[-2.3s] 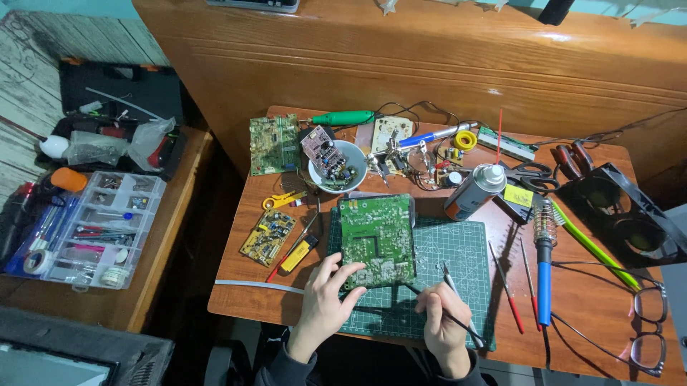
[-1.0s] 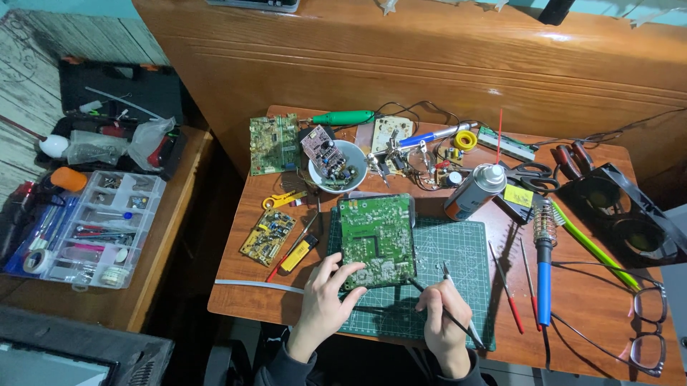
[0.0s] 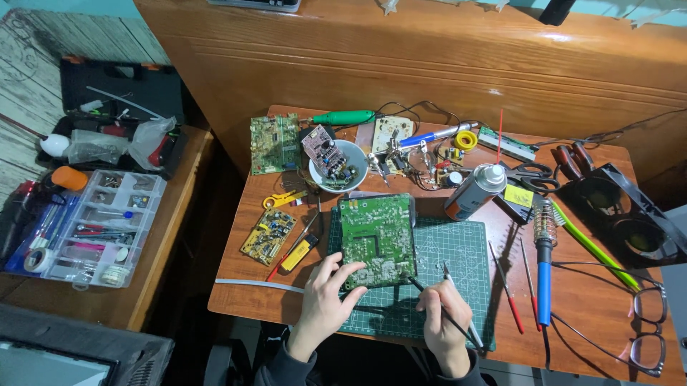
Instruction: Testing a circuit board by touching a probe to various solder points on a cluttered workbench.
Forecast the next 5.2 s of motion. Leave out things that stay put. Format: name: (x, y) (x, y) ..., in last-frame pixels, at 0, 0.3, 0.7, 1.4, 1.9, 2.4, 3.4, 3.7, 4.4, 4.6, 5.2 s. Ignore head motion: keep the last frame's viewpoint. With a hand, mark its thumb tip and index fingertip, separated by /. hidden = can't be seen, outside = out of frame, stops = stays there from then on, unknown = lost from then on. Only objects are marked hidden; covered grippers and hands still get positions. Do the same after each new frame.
right hand: (434, 288)/(419, 305) (434, 289)/(419, 309) (433, 289)/(419, 308) (427, 285)/(420, 289) (428, 287)/(416, 294) (429, 288)/(415, 294) (425, 287)/(415, 294) (426, 287)/(415, 294) (434, 304)/(417, 312) (430, 298)/(414, 305) (436, 291)/(422, 311)

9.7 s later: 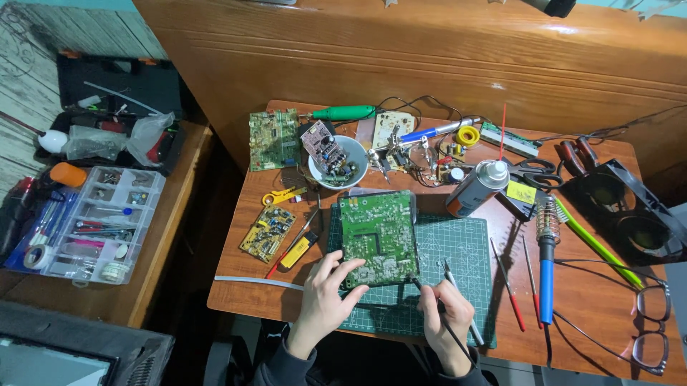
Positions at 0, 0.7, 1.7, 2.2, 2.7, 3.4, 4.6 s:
right hand: (426, 287)/(423, 310) (426, 286)/(419, 303) (423, 290)/(416, 308) (416, 289)/(414, 307) (418, 289)/(413, 297) (423, 288)/(419, 310) (430, 288)/(424, 313)

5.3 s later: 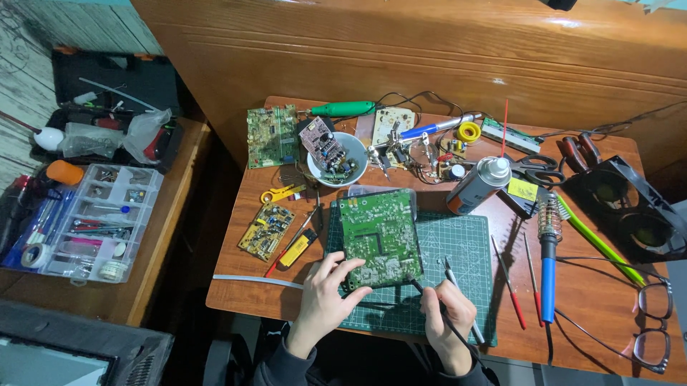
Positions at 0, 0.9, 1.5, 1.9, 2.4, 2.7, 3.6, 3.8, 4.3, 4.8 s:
right hand: (428, 287)/(424, 312) (427, 286)/(425, 311) (426, 286)/(425, 311) (434, 287)/(425, 308) (451, 295)/(428, 308) (455, 292)/(425, 300) (441, 290)/(420, 301) (439, 293)/(422, 311) (444, 297)/(425, 313) (433, 291)/(418, 304)

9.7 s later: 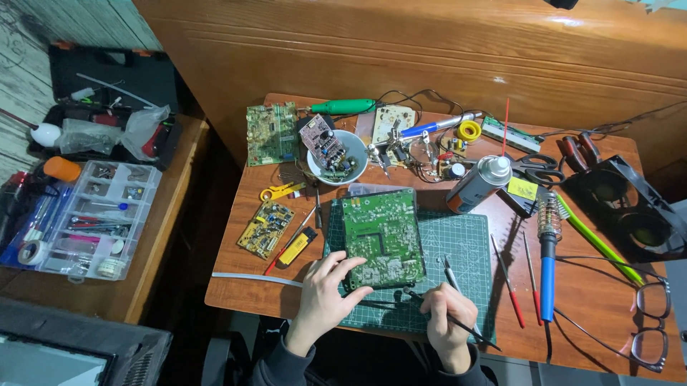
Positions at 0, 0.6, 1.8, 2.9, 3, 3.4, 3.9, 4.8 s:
right hand: (441, 292)/(422, 313) (433, 288)/(422, 313) (434, 288)/(422, 313) (431, 287)/(421, 312) (431, 287)/(421, 311) (435, 286)/(423, 307) (443, 284)/(424, 288) (447, 293)/(418, 295)

